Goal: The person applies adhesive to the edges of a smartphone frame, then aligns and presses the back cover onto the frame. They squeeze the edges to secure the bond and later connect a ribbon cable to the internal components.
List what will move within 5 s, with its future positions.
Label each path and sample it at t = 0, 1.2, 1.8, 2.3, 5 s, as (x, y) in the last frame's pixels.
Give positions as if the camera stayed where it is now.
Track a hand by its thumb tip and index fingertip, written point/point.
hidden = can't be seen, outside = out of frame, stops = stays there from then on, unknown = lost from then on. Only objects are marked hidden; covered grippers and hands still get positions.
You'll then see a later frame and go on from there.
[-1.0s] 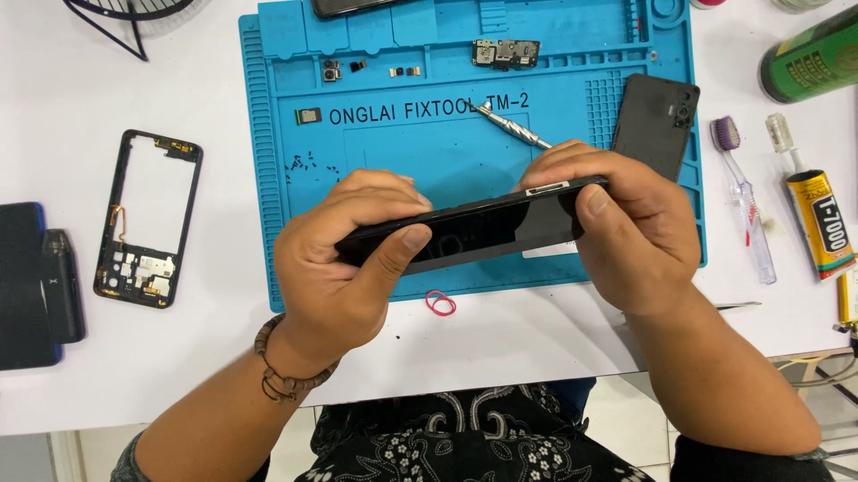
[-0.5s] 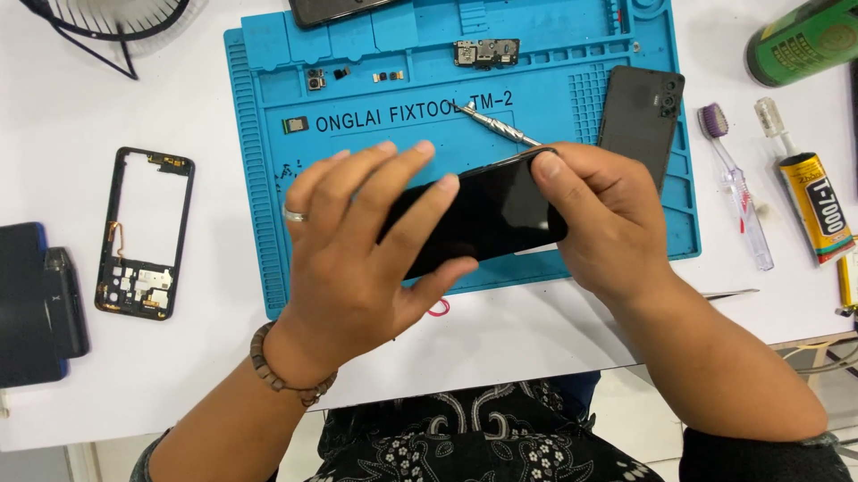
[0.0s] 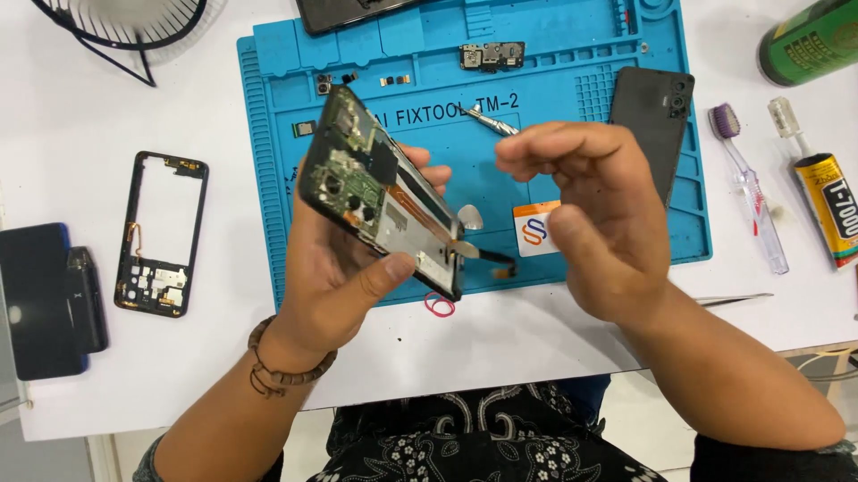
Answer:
opened black smartphone with ribbon cable: (382, 194) (401, 214) (417, 214) (401, 203) (318, 168)
left hand: (409, 257)/(374, 144) (427, 286)/(404, 139) (438, 283)/(421, 155) (426, 277)/(405, 146) (337, 236)/(319, 98)
right hand: (551, 210)/(540, 151) (473, 275)/(455, 267) (457, 265)/(460, 262) (490, 281)/(491, 293) outside/(854, 110)

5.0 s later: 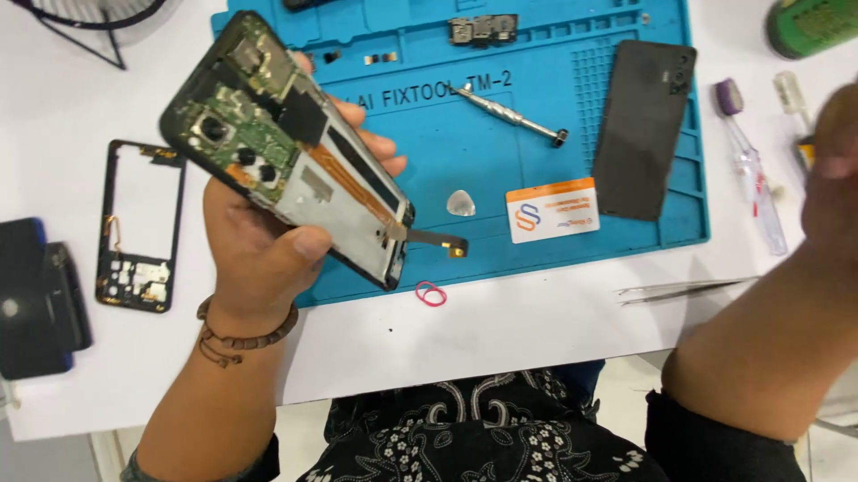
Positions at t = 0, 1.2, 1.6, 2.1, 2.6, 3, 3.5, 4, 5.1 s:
opened black smartphone with ribbon cable: (298, 154) (376, 218) (424, 243) (453, 248) (355, 191) (388, 202) (415, 219) stops
left hand: (320, 228)/(297, 76) (357, 260)/(403, 171) (380, 248)/(422, 161) (424, 268)/(450, 170) (354, 237)/(363, 128) (398, 257)/(356, 108) (435, 291)/(363, 109) (443, 297)/(345, 113) (442, 305)/(352, 116)
right hand: outside (751, 38)/(720, 41) (445, 222)/(453, 155) (481, 181)/(492, 156) (484, 239)/(489, 228) (463, 253)/(496, 235) (455, 242)/(470, 234) (463, 238)/(454, 225) (468, 237)/(431, 231)

